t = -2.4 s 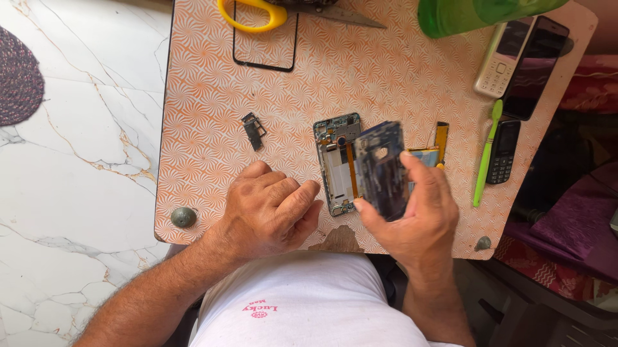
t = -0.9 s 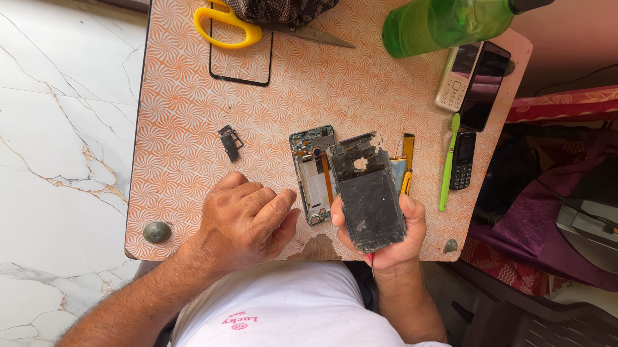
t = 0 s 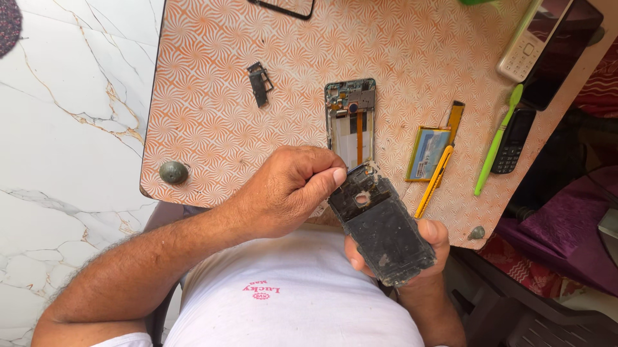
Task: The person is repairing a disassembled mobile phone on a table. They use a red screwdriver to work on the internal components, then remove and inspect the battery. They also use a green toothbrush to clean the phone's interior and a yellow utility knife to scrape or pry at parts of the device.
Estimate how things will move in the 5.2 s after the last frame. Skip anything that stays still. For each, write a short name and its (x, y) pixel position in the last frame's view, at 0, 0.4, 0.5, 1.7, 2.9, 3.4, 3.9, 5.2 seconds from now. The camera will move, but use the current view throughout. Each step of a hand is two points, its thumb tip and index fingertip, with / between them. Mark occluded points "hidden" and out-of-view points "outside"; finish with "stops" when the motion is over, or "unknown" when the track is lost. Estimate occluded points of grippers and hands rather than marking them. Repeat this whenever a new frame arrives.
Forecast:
blue phone back housing: (380, 225) (382, 225) (382, 225) (357, 169) (400, 163) (394, 154) (390, 153) (367, 148)
thin dark glue-streaked back panel: hidden hidden hidden (370, 178) (420, 174) (425, 165) (441, 171) (464, 81)
left hand: (341, 174)/(342, 184) (340, 175)/(344, 189) (340, 175)/(342, 189) (389, 186)/(398, 129) (395, 201)/(433, 108) (374, 182)/(423, 95) (364, 174)/(409, 86) (348, 96)/(372, 80)
right hand: (432, 221)/(354, 218) (435, 219)/(357, 215) (435, 220)/(357, 221) (388, 202)/(404, 156) (409, 195)/(427, 187) (417, 184)/(428, 183) (430, 179)/(443, 179) (516, 31)/(513, 28)

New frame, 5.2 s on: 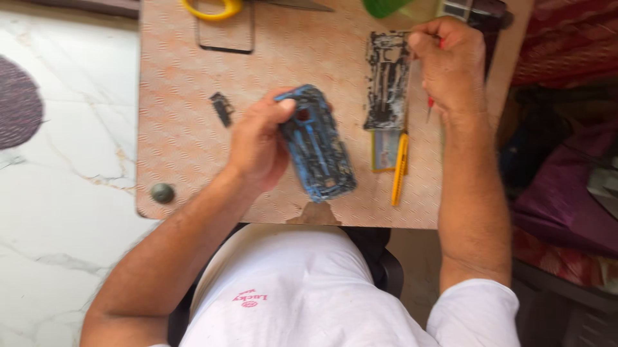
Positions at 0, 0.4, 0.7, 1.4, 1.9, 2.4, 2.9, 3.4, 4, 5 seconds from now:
blue phone back housing: (317, 144) (324, 144) (332, 137) (343, 139) (344, 143) (348, 145) (340, 152) (343, 155) (341, 150) (307, 120)
thin dark glue-streaked back panel: (387, 80) (374, 75) (374, 75) (374, 75) (374, 75) (374, 75) (374, 75) (374, 75) (374, 75) (388, 93)
red precision screwdriver: (435, 79) (393, 140) (397, 166) (401, 177) (400, 180) (398, 180) (398, 178) (395, 179) (399, 173) (415, 138)
left hand: (287, 104)/(306, 92) (288, 119)/(310, 97) (298, 125)/(314, 102) (317, 132)/(330, 123) (318, 136)/(331, 127) (324, 147)/(336, 129) (308, 118)/(323, 121) (309, 118)/(325, 122) (319, 136)/(328, 127) (286, 108)/(309, 85)
right hand: (412, 35)/(411, 34) (365, 139)/(362, 110) (367, 157)/(370, 126) (374, 164)/(377, 140) (373, 169)/(376, 145) (372, 170)/(373, 149) (371, 172)/(370, 150) (374, 168)/(367, 150) (371, 167)/(370, 142) (387, 118)/(393, 106)

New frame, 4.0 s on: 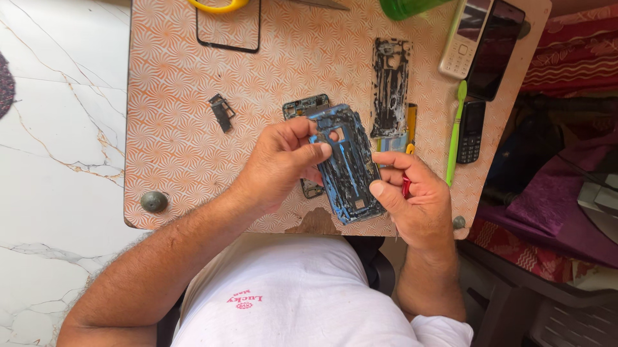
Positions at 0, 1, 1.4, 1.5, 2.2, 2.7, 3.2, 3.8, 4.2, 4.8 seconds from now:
blue phone back housing: (348, 165) (317, 137) (312, 137) (312, 140) (312, 151) (314, 150) (313, 140) (342, 139) (353, 169) (358, 170)
thin dark glue-streaked back panel: (390, 88) (402, 109) (340, 122) (348, 123) (379, 156) (378, 156) (323, 142) (343, 139) hidden hidden
red precision screwdriver: (406, 193) (425, 158) (412, 177) (408, 183) (380, 224) hidden hidden hidden (376, 233) (373, 231)
left hand: (326, 149)/(335, 138) (296, 125)/(321, 97) (267, 104)/(328, 102) (255, 100)/(328, 102) (240, 100)/(335, 110) (243, 99)/(338, 108) (254, 119)/(340, 107) (303, 154)/(318, 92) (322, 140)/(324, 126) (325, 154)/(341, 127)
right hand: (377, 184)/(378, 157) (398, 135)/(405, 122) (348, 155)/(356, 129) (348, 158)/(356, 128) (371, 186)/(361, 131) (372, 191)/(370, 125) (297, 184)/(346, 115) (348, 171)/(344, 128) (401, 166)/(331, 162) (407, 176)/(339, 167)

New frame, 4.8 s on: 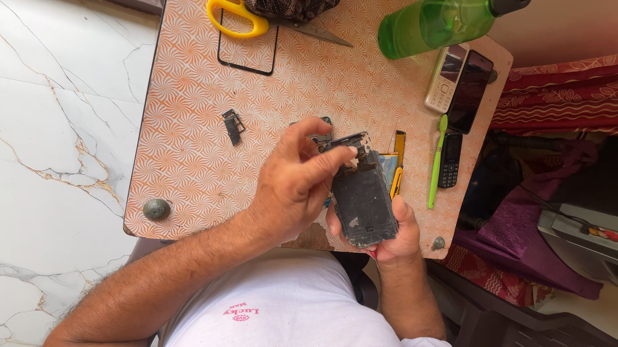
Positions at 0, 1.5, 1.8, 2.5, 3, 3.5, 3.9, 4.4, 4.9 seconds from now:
blue phone back housing: (361, 191) (365, 182) (334, 164) (314, 158) (359, 135) (360, 115) (359, 112) (363, 109) (363, 109)
thin dark glue-streaked back panel: hidden hidden (336, 164) (317, 158) (361, 134) (363, 113) (362, 110) (366, 107) (366, 107)
left hand: (330, 173)/(350, 150) (309, 170)/(305, 144) (290, 177)/(280, 171) (281, 180)/(273, 167) (283, 179)/(274, 172) (287, 176)/(279, 168) (288, 175)/(280, 167) (289, 174)/(282, 166) (292, 179)/(287, 170)
right hand: (407, 199)/(340, 185) (375, 212)/(361, 171) (318, 198)/(347, 147) (296, 192)/(333, 138) (333, 162)/(375, 122) (337, 145)/(381, 101) (336, 143)/(378, 99) (335, 156)/(386, 107) (310, 198)/(335, 155)

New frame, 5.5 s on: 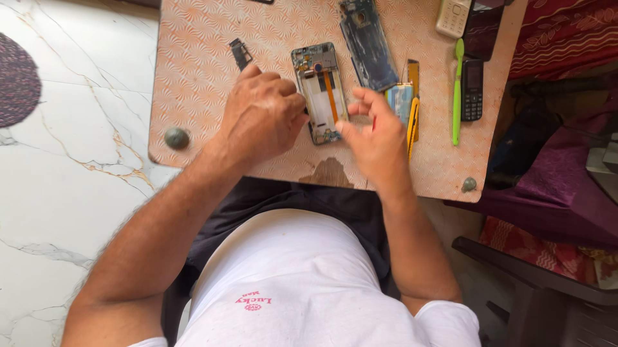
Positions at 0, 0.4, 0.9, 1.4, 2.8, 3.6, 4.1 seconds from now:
opened smartphone body with orange ribbon cable: (322, 93) (333, 94) (313, 111) (296, 127) (299, 115) (293, 121) (297, 120)
red precision screwdriver: (375, 125) (375, 136) (368, 149) (390, 131) (368, 137) (391, 70) (393, 60)
left hand: (304, 118)/(292, 119) (300, 100)/(301, 92) (312, 105)/(318, 94) (291, 121)/(314, 104) (293, 115)/(314, 98) (288, 121)/(312, 98) (296, 120)/(317, 100)
right hand: (341, 126)/(357, 90) (349, 112)/(352, 93) (350, 122)/(357, 88) (402, 83)/(385, 81) (355, 145)/(353, 128) (384, 71)/(420, 45) (390, 63)/(444, 22)

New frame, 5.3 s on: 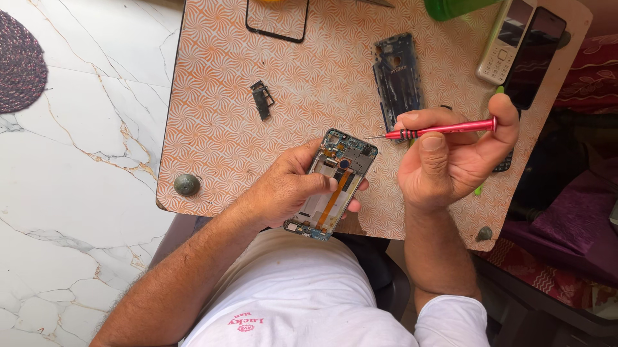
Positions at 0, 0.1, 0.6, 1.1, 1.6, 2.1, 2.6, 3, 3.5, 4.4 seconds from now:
red precision screwdriver: (436, 130) (436, 130) (427, 132) (415, 135) (428, 136) (423, 132) (421, 129) (416, 147) (418, 156) (378, 183)
right hand: (433, 137)/(499, 104) (433, 136)/(498, 102) (422, 136)/(483, 103) (410, 143)/(469, 114) (422, 141)/(482, 107) (418, 137)/(477, 107) (417, 133)/(474, 103) (409, 154)/(469, 117) (410, 161)/(458, 132) (367, 181)/(390, 175)

